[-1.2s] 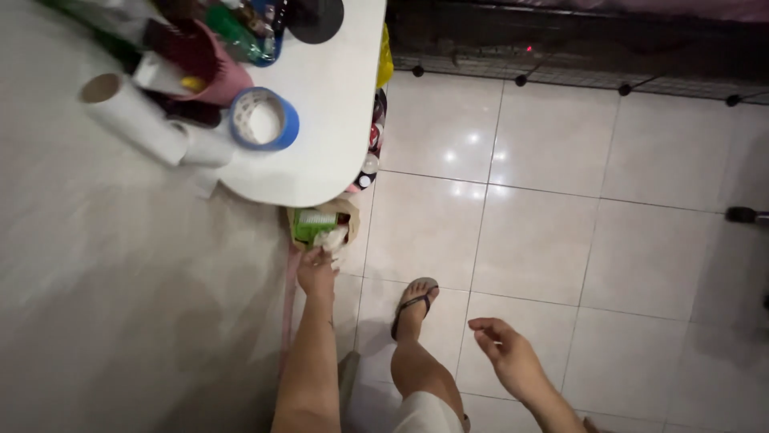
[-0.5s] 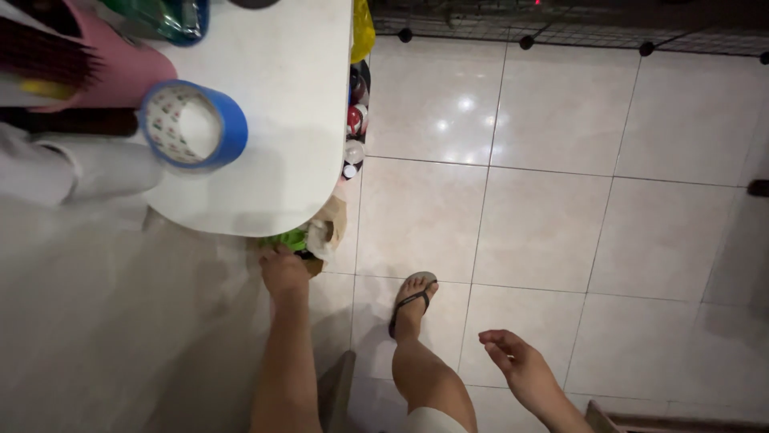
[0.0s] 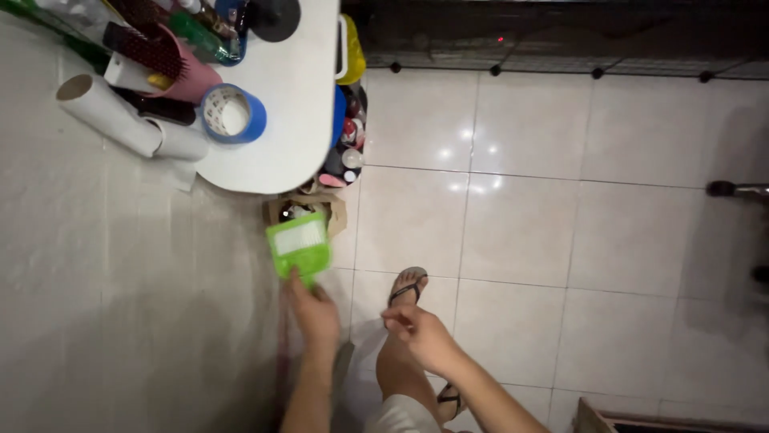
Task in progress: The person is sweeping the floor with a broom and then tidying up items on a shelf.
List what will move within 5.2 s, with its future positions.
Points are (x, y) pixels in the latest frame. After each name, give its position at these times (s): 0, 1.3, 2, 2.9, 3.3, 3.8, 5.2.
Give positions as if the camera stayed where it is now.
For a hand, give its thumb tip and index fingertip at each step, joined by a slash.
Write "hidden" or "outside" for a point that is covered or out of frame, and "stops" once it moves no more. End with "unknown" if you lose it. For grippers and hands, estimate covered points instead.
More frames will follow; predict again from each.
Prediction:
green dustpan: (302, 250) (315, 257) (311, 205) hidden hidden hidden hidden
green hand brush with white bristles: (300, 244) (456, 189) (456, 189) (513, 195) (694, 334) outside outside
left hand: (319, 285)/(298, 269) (326, 282)/(320, 283) (379, 215)/(371, 204) (505, 209)/(508, 202) (664, 341)/(686, 332) (606, 399)/(633, 408) outside
right hand: (392, 323)/(388, 316) (490, 248)/(490, 247) (486, 220)/(483, 222) (541, 239)/(543, 232) (646, 335)/(659, 327) outside outside

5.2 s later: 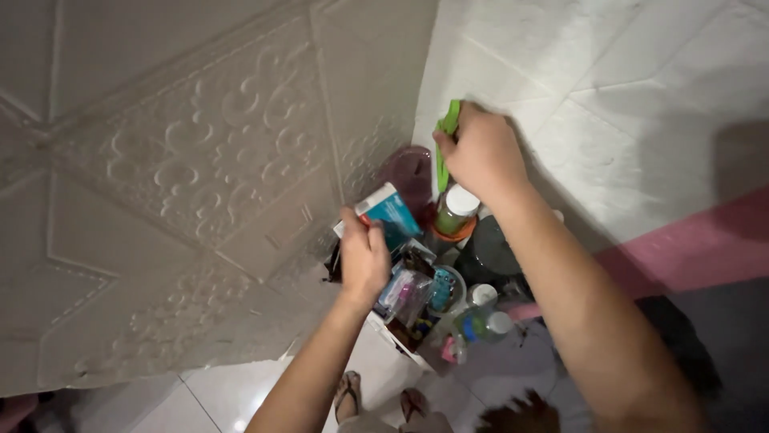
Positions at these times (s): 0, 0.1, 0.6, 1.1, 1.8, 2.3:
green hand brush with white bristles: (445, 144) (437, 151) (407, 154) (447, 127) (517, 134) (553, 198)
teal and white carton: (388, 216) (399, 221) (397, 225) (374, 209) (421, 150) (421, 156)
left hand: (375, 221)/(363, 212) (380, 222)/(376, 213) (369, 220)/(378, 206) (361, 222)/(352, 212) (411, 167)/(377, 148) (363, 234)/(344, 210)
right hand: (436, 133)/(458, 127) (431, 138)/(451, 134) (404, 118)/(426, 120) (432, 113)/(443, 110) (530, 109)/(534, 105) (582, 175)/(581, 170)

